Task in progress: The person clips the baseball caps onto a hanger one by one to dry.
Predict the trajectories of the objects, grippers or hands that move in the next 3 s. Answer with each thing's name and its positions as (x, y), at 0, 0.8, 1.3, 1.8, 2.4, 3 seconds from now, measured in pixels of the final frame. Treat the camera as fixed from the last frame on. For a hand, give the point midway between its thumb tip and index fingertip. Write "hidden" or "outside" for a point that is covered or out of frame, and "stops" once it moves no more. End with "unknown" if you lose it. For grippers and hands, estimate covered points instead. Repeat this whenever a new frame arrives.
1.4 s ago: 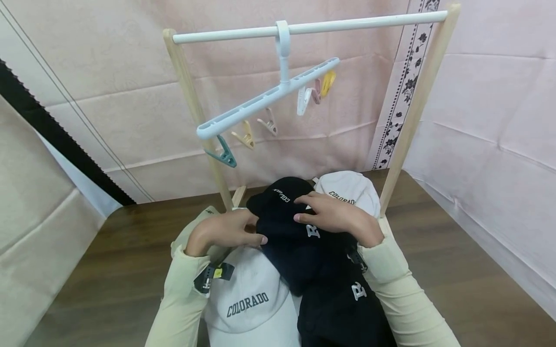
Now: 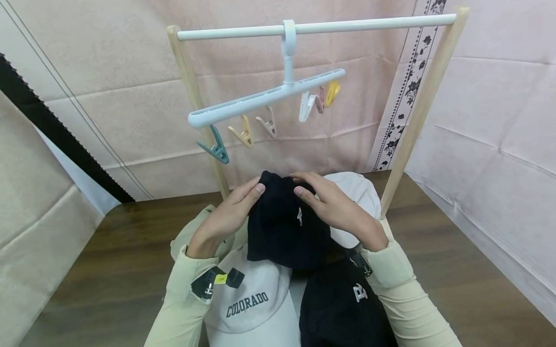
navy baseball cap with white R: (286, 224) (279, 249) (277, 253) (280, 256) (282, 256) (295, 248)
left hand: (268, 185) (280, 203) (272, 193) (265, 186) (261, 177) (258, 128)
right hand: (291, 182) (286, 185) (287, 208) (287, 211) (283, 208) (290, 202)

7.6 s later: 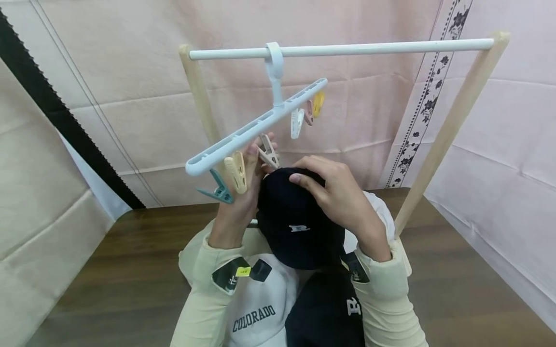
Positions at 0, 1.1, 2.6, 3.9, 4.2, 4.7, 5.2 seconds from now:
navy baseball cap with white R: (297, 219) (293, 220) (291, 222) (274, 201) (275, 196) stops
light blue hanger with colored clips: (277, 113) (269, 118) (280, 118) (287, 107) (290, 109) (289, 113) (296, 112)
left hand: (261, 134) (258, 136) (276, 142) (273, 158) (271, 160) (274, 162) (269, 158)
right hand: (287, 177) (279, 179) (284, 167) (288, 213) (282, 210) (317, 169) (344, 136)

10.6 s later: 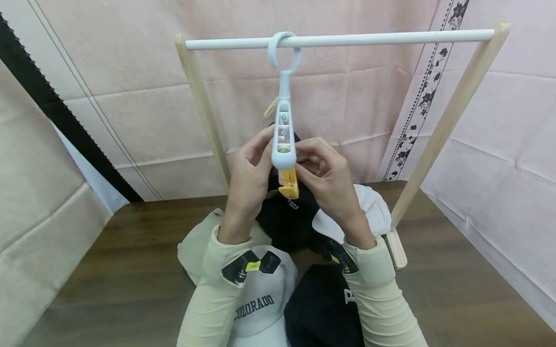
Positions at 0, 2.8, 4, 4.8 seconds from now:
black baseball cap with white R: (324, 307) (309, 293) (319, 260) (308, 232)
light blue hanger with colored clips: (284, 111) hidden (265, 108) (265, 108)
right hand: (289, 158) (305, 263) (304, 212) (294, 180)

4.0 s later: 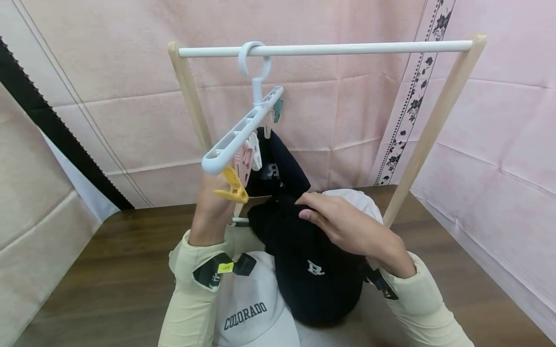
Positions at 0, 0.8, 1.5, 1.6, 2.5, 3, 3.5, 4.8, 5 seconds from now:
black baseball cap with white R: (313, 263) (301, 235) (295, 231) (296, 232) (292, 231) (287, 219) (284, 216) (319, 211) (321, 206)
light blue hanger with colored clips: (258, 113) (258, 113) (259, 113) (258, 114) hidden hidden (263, 111) (291, 111) (293, 110)
left hand: (241, 146) (249, 146) (255, 146) (255, 146) unknown
right hand: (297, 216) (287, 184) (272, 184) (272, 183) (268, 179) (268, 163) (269, 162) (329, 152) (336, 148)

